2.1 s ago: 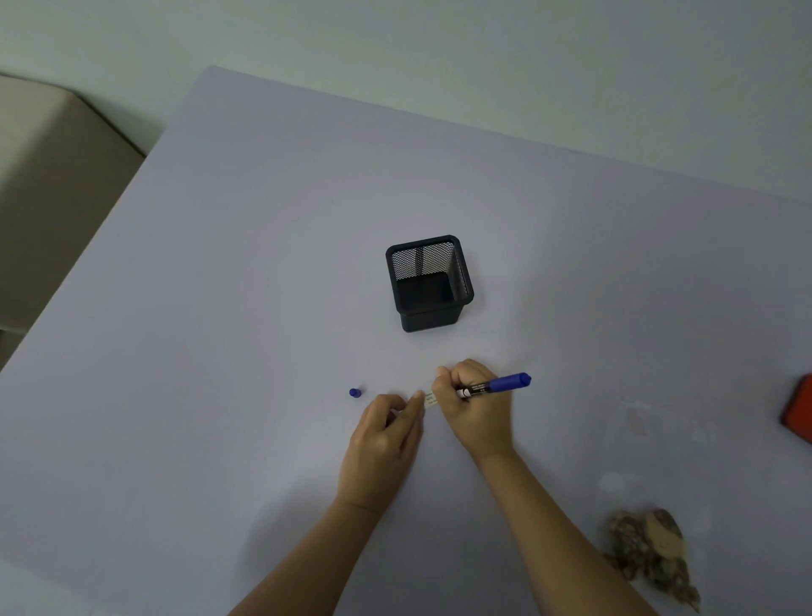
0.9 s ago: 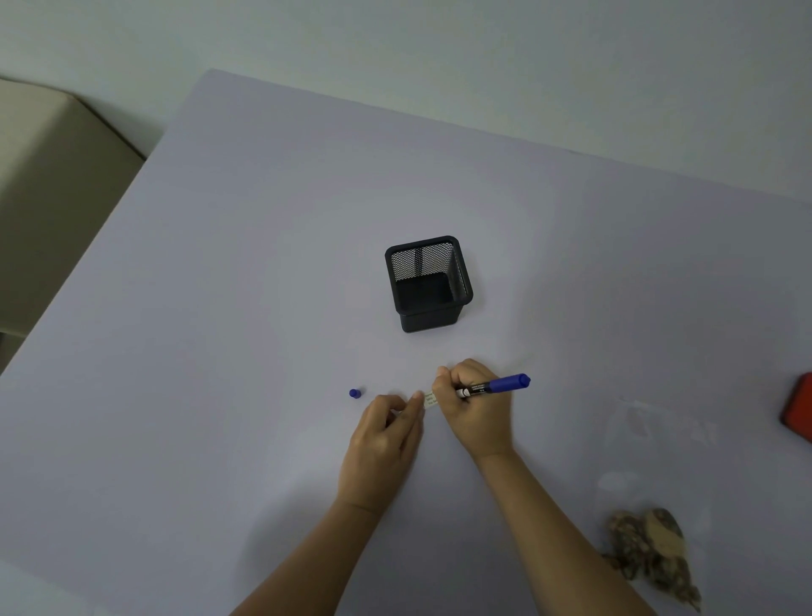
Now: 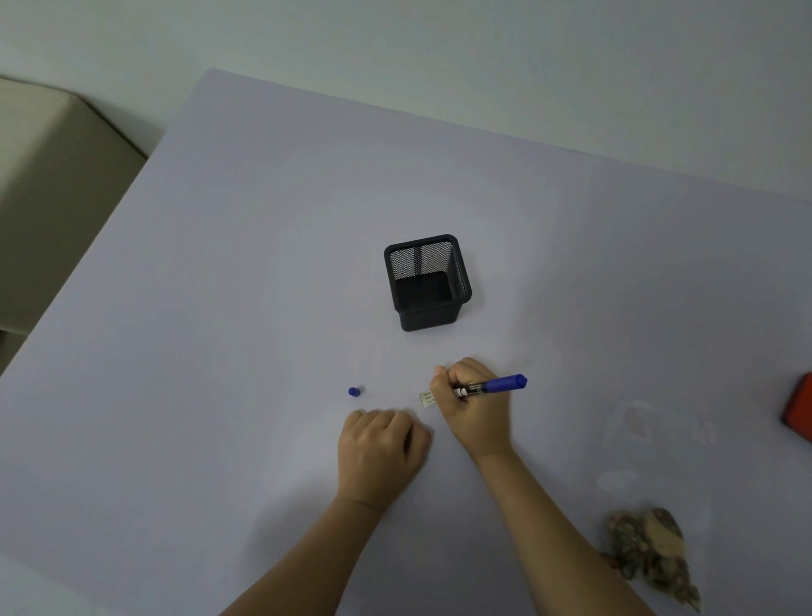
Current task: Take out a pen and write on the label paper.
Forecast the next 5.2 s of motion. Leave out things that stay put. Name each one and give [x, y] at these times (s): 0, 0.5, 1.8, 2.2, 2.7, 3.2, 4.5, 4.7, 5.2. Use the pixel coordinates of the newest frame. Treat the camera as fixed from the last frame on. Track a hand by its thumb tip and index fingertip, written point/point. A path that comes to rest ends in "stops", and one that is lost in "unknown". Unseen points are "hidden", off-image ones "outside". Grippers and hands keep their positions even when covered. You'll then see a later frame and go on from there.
blue marker pen: [481, 387] [478, 387] [476, 390] [476, 393] [479, 390] [479, 389] [528, 372] [521, 379] [508, 388]
small blue pen cap: [354, 391] [354, 391] [354, 391] [354, 391] [354, 391] [354, 391] [402, 379] [422, 383] [436, 393]
left hand: [410, 416]/[397, 445] [407, 416]/[398, 443] [407, 417]/[398, 444] [407, 419]/[398, 446] [409, 419]/[400, 444] [407, 418]/[399, 443] [390, 383]/[398, 370] [408, 378]/[422, 374] [430, 381]/[436, 387]
right hand: [443, 367]/[457, 398] [441, 366]/[457, 398] [442, 368]/[457, 400] [441, 369]/[457, 401] [444, 368]/[460, 400] [445, 365]/[460, 399] [524, 348]/[513, 356] [513, 356]/[506, 365] [491, 370]/[490, 376]

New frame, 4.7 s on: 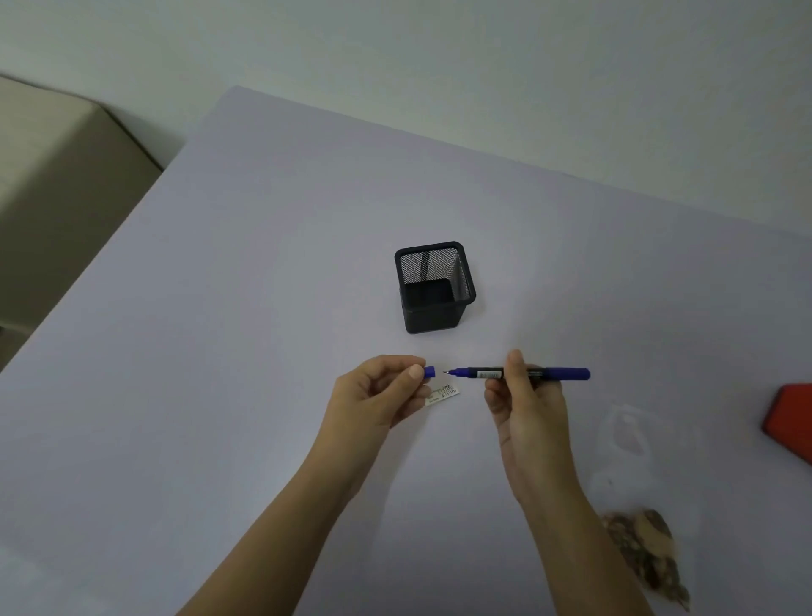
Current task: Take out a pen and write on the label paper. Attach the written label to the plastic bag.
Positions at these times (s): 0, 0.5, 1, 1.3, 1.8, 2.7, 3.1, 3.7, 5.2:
blue marker pen: [520, 373] [508, 378] [528, 290] [455, 266] [437, 283] stops
small blue pen cap: [428, 372] [441, 380] [452, 311] [419, 301] [415, 321] stops
small written label: [441, 395] [441, 395] [441, 395] [441, 395] [441, 395] [439, 389] [432, 370] [427, 375] [443, 387]
left hand: [415, 367]/[428, 363] [437, 368]/[442, 374] [432, 298]/[447, 301] [401, 280]/[393, 256] [368, 301]/[369, 284] [426, 384]/[424, 382] [415, 378]/[413, 354] [419, 380]/[414, 369] [422, 377]/[425, 380]
right hand: [513, 351]/[506, 360] [493, 362]/[491, 368] [563, 265]/[563, 261] [462, 243]/[471, 221] [495, 286]/[519, 248] [445, 386]/[445, 384] [440, 373]/[440, 365] [432, 377]/[434, 370] [454, 388]/[456, 386]

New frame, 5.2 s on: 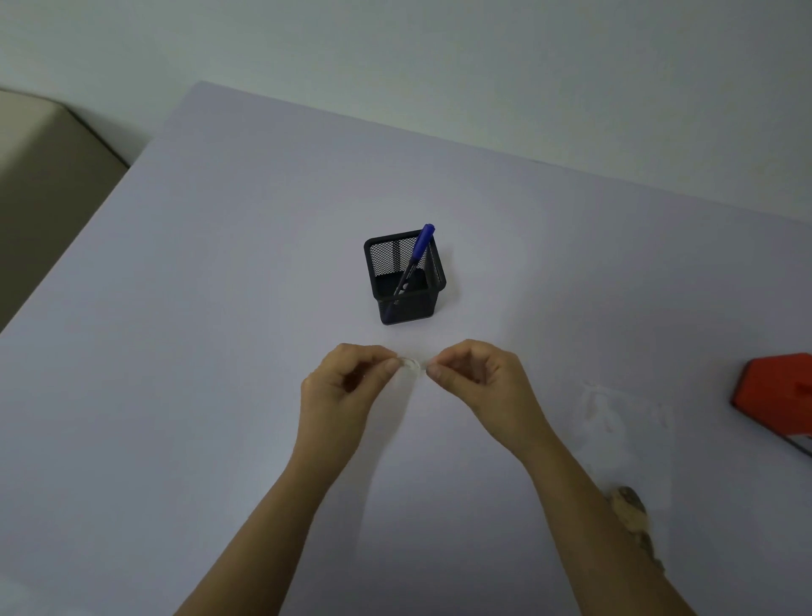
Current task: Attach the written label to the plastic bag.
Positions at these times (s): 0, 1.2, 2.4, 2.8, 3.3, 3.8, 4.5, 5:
small written label: [411, 365] [697, 438] [757, 462] [760, 467] [792, 473] [807, 477] outside outside
left hand: [395, 360]/[398, 362] [592, 416]/[594, 418] [616, 434]/[619, 436] [612, 435]/[614, 437] [615, 440]/[608, 435] [632, 472]/[609, 448] [624, 474]/[614, 443] [617, 466]/[602, 424]
right hand: [429, 369]/[430, 367] [668, 450]/[671, 435] [650, 458]/[664, 434] [648, 452]/[661, 433] [677, 470]/[653, 447] [661, 500]/[643, 449] [664, 497]/[648, 448] [658, 496]/[650, 444]

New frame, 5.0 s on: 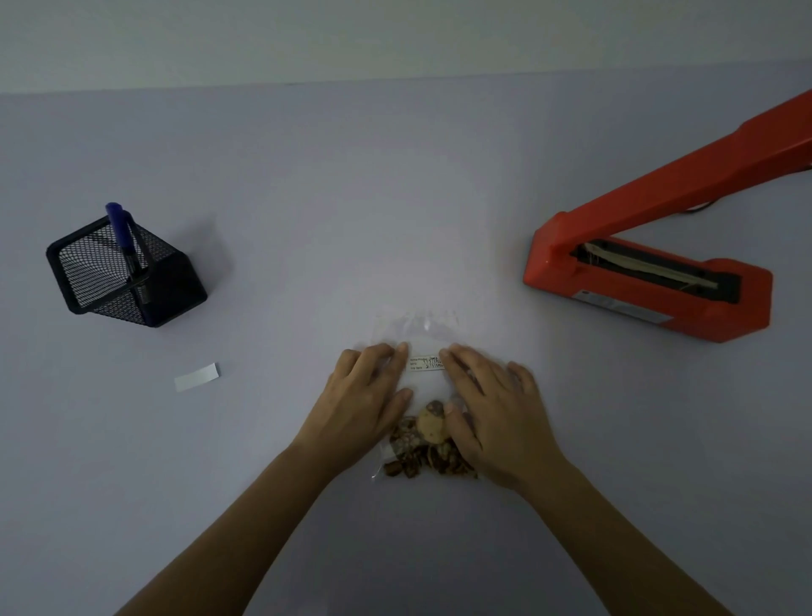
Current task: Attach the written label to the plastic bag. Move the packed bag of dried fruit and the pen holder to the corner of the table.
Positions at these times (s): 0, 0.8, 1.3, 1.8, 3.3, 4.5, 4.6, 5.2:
small written label: [424, 363] [424, 363] [424, 363] [346, 63] [374, 117] stops
white label backing strip: [197, 376] [197, 376] [197, 376] [197, 376] [197, 376] [197, 376] [197, 376] [178, 380]
black mesh pen holder: [128, 273] [128, 273] [128, 273] [128, 273] [131, 229] [276, 72] stops
clear bag of dried fruit: [429, 405] [429, 405] [410, 364] [375, 161] [375, 154] stops
left hand: [407, 386]/[400, 347] [384, 388]/[370, 351] [381, 375]/[341, 345] [344, 154]/[309, 143] [178, 231]/[60, 179] [204, 266]/[170, 228] [167, 349]/[148, 320] [169, 392]/[171, 383]
right hand: [449, 399]/[445, 350] [470, 391]/[473, 345] [413, 401]/[458, 347] [373, 179]/[415, 140] [346, 262]/[368, 227] [315, 299]/[328, 265] [286, 345]/[299, 308] [256, 385]/[274, 335]

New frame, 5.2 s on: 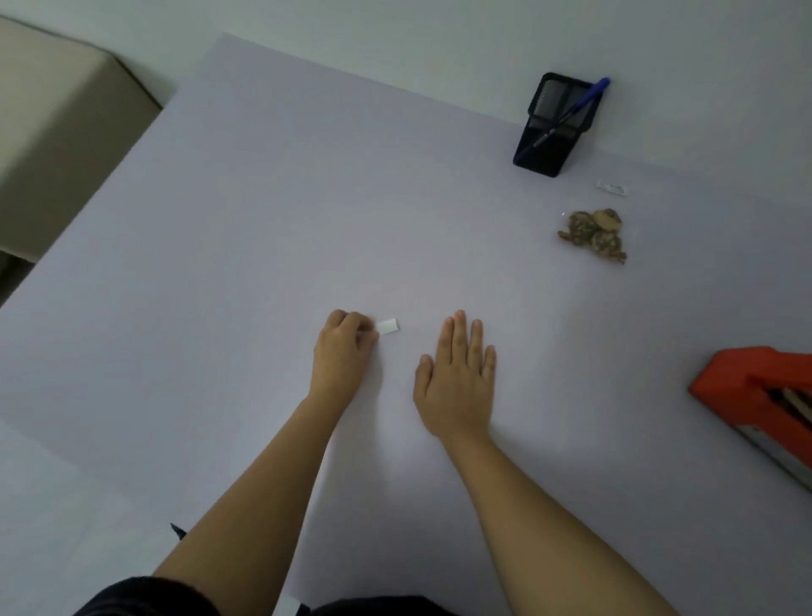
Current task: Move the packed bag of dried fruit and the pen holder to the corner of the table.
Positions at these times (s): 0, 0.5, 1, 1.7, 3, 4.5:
white label backing strip: [384, 326] [384, 330] [370, 325] [388, 327] [37, 561] hidden
left hand: [368, 331]/[368, 324] [374, 336]/[373, 330] [314, 406]/[331, 372] [379, 342]/[393, 304] [68, 540]/[78, 537] [50, 555]/[71, 535]
right hand: [430, 358]/[455, 326] [427, 365]/[452, 329] [341, 476]/[391, 432] [351, 466]/[390, 428] [97, 545]/[109, 508] [102, 527]/[129, 494]

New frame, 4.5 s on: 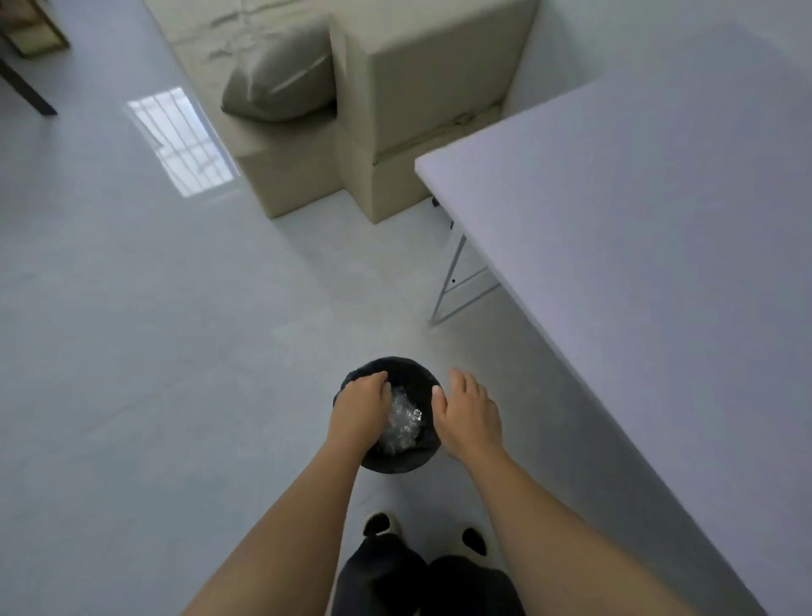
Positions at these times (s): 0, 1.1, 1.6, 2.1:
left hand: [387, 376]/[391, 370] outside outside outside
right hand: [443, 381]/[457, 366] outside outside outside

